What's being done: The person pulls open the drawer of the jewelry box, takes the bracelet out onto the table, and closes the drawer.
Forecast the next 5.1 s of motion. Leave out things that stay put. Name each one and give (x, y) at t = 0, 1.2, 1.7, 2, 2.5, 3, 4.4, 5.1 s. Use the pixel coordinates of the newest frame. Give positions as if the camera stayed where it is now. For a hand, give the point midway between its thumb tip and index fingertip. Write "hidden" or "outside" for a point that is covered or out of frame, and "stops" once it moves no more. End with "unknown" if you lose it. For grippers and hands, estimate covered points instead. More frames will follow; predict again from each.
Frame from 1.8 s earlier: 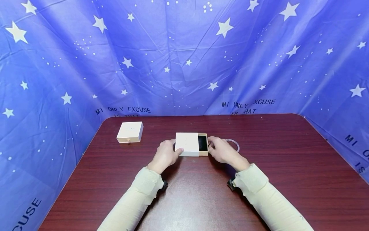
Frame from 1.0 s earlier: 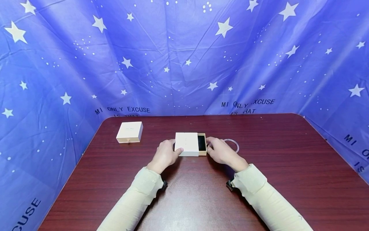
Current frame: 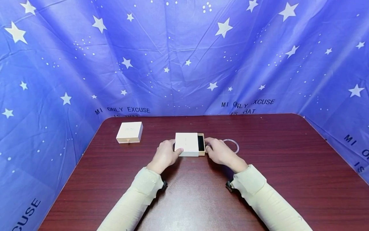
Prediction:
right hand: (209, 145) (205, 146) (204, 148) stops

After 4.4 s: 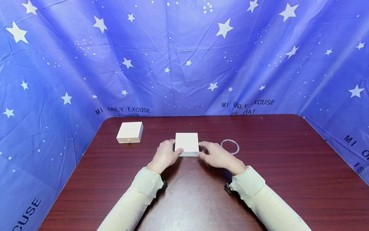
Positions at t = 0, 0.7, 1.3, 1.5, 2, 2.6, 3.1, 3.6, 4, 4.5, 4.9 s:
left hand: (184, 145) (182, 143) (179, 145) (177, 145) (165, 144) (156, 143) (148, 142) (142, 137) (138, 135) (132, 130) (131, 129)
right hand: (201, 150) (203, 149) (202, 148) (202, 148) (197, 146) (182, 148) (170, 150) (164, 149) (158, 147) (153, 142) (151, 139)

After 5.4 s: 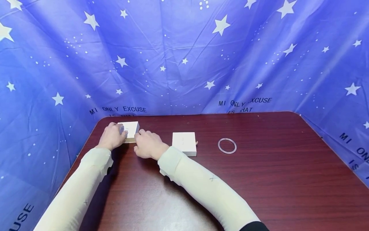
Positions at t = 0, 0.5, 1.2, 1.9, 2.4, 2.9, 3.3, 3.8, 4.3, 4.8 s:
cream jewelry box with pull tab: (126, 132) (127, 132) (127, 132) (128, 132) (127, 133) (128, 134) (128, 135) (128, 137) (129, 138) (130, 140)
right hand: (141, 144) (136, 146) (133, 146) (134, 148) (134, 148) (136, 148) (136, 149) (137, 149) (139, 149) (141, 151)

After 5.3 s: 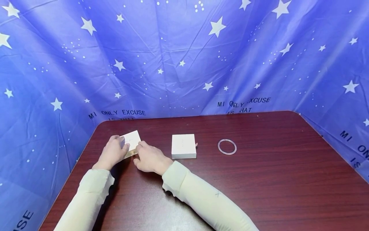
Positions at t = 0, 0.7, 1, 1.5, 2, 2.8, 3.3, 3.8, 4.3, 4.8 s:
cream jewelry box with pull tab: (130, 144) (131, 146) (132, 148) (133, 149) (134, 150) (136, 152) (137, 153) (138, 154) (140, 155) (140, 156)
left hand: (129, 141) (130, 144) (131, 145) (133, 147) (133, 148) (135, 149) (136, 152) (138, 152) (139, 153) (140, 155)
right hand: (141, 156) (142, 158) (143, 159) (145, 163) (147, 165) (149, 167) (149, 167) (150, 167) (153, 169) (154, 170)

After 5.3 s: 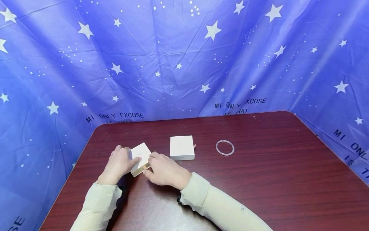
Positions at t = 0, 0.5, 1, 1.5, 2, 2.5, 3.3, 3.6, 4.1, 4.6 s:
cream jewelry box with pull tab: (140, 159) (140, 160) (140, 161) (141, 162) (142, 164) (145, 167) (147, 169) (148, 169) (150, 170) (152, 172)
left hand: (138, 159) (139, 161) (139, 161) (139, 163) (140, 164) (141, 167) (143, 168) (144, 169) (146, 169) (148, 170)
right hand: (152, 170) (154, 170) (154, 169) (156, 170) (158, 171) (161, 171) (165, 174) (166, 174) stops

